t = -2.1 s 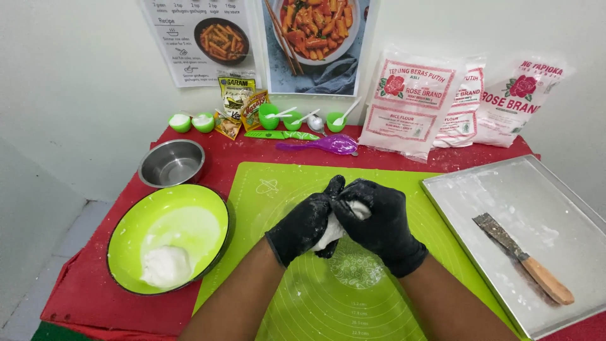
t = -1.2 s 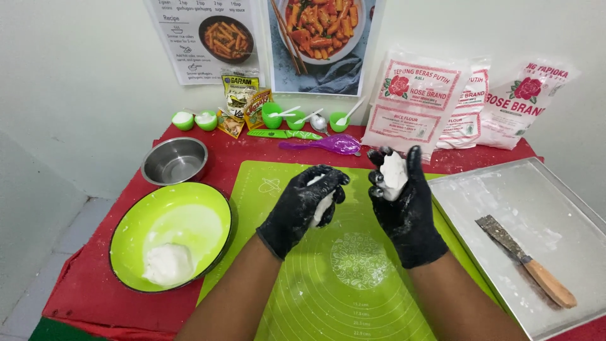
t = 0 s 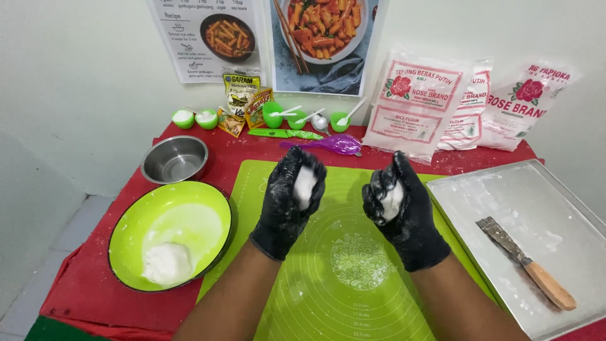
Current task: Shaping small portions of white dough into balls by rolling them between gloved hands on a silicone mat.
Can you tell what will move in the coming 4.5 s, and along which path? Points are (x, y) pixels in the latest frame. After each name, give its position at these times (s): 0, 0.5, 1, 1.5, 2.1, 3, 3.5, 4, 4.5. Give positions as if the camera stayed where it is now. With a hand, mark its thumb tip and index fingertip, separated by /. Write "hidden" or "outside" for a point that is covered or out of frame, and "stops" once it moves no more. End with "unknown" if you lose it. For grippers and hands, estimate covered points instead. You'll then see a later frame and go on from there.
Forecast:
small white dough portion: (304, 186) (308, 174) (281, 178) (279, 185) (281, 179) (266, 165) (236, 162) (274, 153) hidden
small white dough portion: (392, 200) (370, 178) (397, 182) (421, 184) (347, 193) (398, 158) (288, 171) (274, 180) (259, 189)
left hand: (308, 154)/(312, 154) (284, 148)/(311, 146) (257, 152)/(274, 141) (263, 143)/(281, 174) (268, 146)/(287, 156) (252, 130)/(267, 145) (207, 132)/(228, 131) (241, 127)/(267, 129) (298, 163)/(336, 160)
right hand: (400, 153)/(388, 185) (399, 156)/(366, 156) (414, 147)/(389, 153) (443, 140)/(413, 174) (346, 198)/(343, 169) (405, 134)/(390, 132) (286, 185)/(280, 161) (307, 140)/(304, 111) (337, 197)/(340, 196)

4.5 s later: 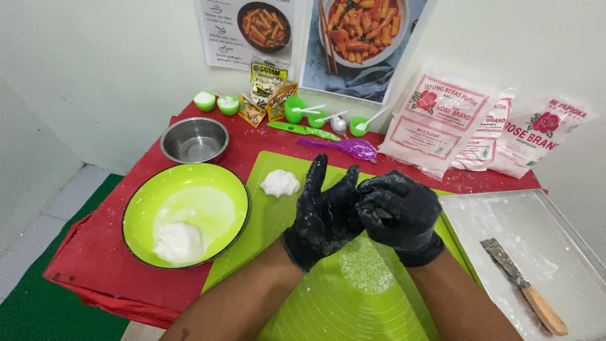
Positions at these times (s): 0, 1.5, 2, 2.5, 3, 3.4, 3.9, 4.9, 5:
small white dough portion: hidden hidden (335, 196) (340, 196) (346, 195) (351, 195) hidden hidden hidden
left hand: (322, 163)/(362, 166) (352, 170)/(380, 184) (330, 160)/(339, 182) (338, 175)/(353, 170) (323, 152)/(336, 154) (342, 165)/(359, 179) (355, 171)/(376, 183) (330, 160)/(370, 164) (340, 162)/(371, 171)
right hand: (363, 202)/(364, 201) (402, 176)/(390, 198) (341, 228)/(346, 172) (376, 194)/(370, 202) (321, 240)/(328, 178) (337, 223)/(349, 177) (395, 197)/(379, 215) (363, 195)/(361, 184) (380, 195)/(375, 198)

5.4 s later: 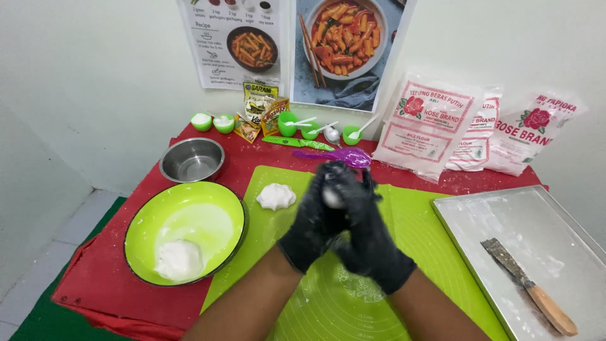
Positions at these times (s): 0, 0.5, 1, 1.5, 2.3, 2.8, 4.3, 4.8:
small white dough portion: (332, 197) (340, 194) (390, 214) (316, 195) (334, 202) (336, 204) (382, 208) (332, 193)
left hand: (325, 167)/(353, 174) (321, 163)/(339, 178) (350, 177)/(378, 190) (311, 160)/(322, 188) (325, 163)/(350, 167) (319, 167)/(341, 176) (358, 216)/(375, 192) (325, 162)/(349, 170)
right hand: (331, 236)/(331, 182) (329, 222)/(334, 183) (383, 196)/(375, 206) (346, 233)/(350, 179) (332, 228)/(331, 185) (327, 230)/(329, 186) (364, 195)/(359, 194) (342, 229)/(332, 175)

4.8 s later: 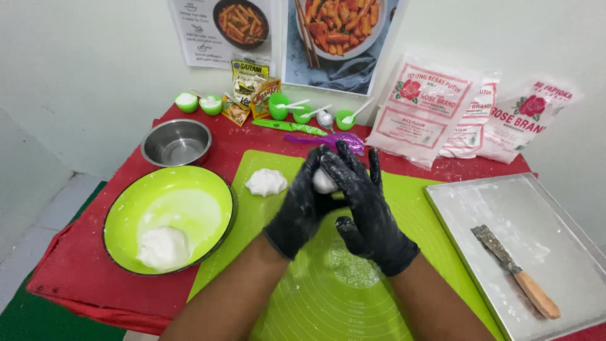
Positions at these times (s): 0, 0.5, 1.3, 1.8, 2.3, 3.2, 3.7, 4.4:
small white dough portion: (325, 180) (338, 167) (325, 182) (315, 198) (313, 229) (320, 202) (317, 231) (340, 204)
left hand: (318, 147)/(343, 156) (292, 137)/(323, 144) (329, 207)/(319, 195) (295, 261)/(283, 225) (293, 259)/(281, 224) (290, 257)/(285, 223) (291, 257)/(285, 223) (297, 262)/(291, 223)
right hand: (335, 218)/(325, 161) (327, 189)/(325, 159) (329, 198)/(319, 172) (321, 203)/(309, 186) (301, 245)/(293, 214) (314, 217)/(310, 191) (307, 247)/(299, 213) (328, 212)/(327, 191)

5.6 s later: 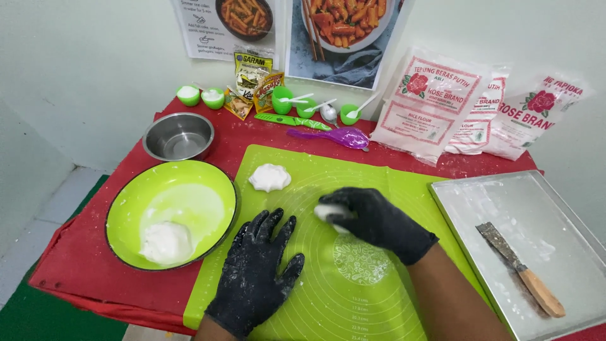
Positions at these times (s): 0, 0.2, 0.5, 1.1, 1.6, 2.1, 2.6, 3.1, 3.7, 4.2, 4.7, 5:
small white dough portion: (332, 215) (336, 208) (331, 218) (305, 212) (309, 208) (316, 190) (300, 229) (339, 216) (315, 212) (313, 223) (320, 223) (350, 176)
left hand: (300, 257)/(294, 219) (300, 257)/(294, 219) (300, 257)/(294, 218) (299, 256)/(276, 215) stops
right hand: (327, 219)/(320, 203) (335, 202)/(329, 185) (323, 230)/(315, 210) (312, 210)/(296, 193) (315, 224)/(302, 193) (317, 200)/(314, 168) (296, 249)/(287, 215) (331, 224)/(318, 192) (316, 224)/(305, 189) (315, 232)/(298, 213) (311, 234)/(298, 208) (348, 183)/(341, 158)

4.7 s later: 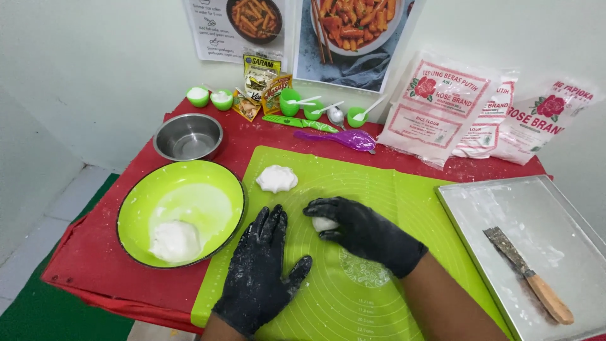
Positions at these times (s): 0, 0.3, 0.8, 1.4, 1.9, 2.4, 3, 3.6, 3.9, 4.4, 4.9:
small white dough portion: (325, 224) (355, 177) (372, 180) (356, 182) (329, 182) (391, 204) (327, 174) (324, 175) (323, 175) (321, 176) hidden
left hand: (306, 259)/(282, 213) (306, 258)/(282, 213) (309, 258)/(300, 215) (358, 158)/(365, 147) (330, 149)/(343, 172) (342, 161)/(370, 170) (322, 144)/(345, 159) (324, 154)/(359, 156) (346, 159)/(377, 177) (323, 147)/(339, 160) (327, 152)/(351, 169)
right hand: (317, 235)/(304, 209) (354, 184)/(347, 159) (366, 169)/(357, 168) (341, 188)/(364, 145) (335, 200)/(353, 149) (366, 184)/(366, 197) (328, 211)/(340, 154) (343, 195)/(350, 176) (382, 178)/(387, 211) (341, 214)/(354, 157) (329, 204)/(338, 166)

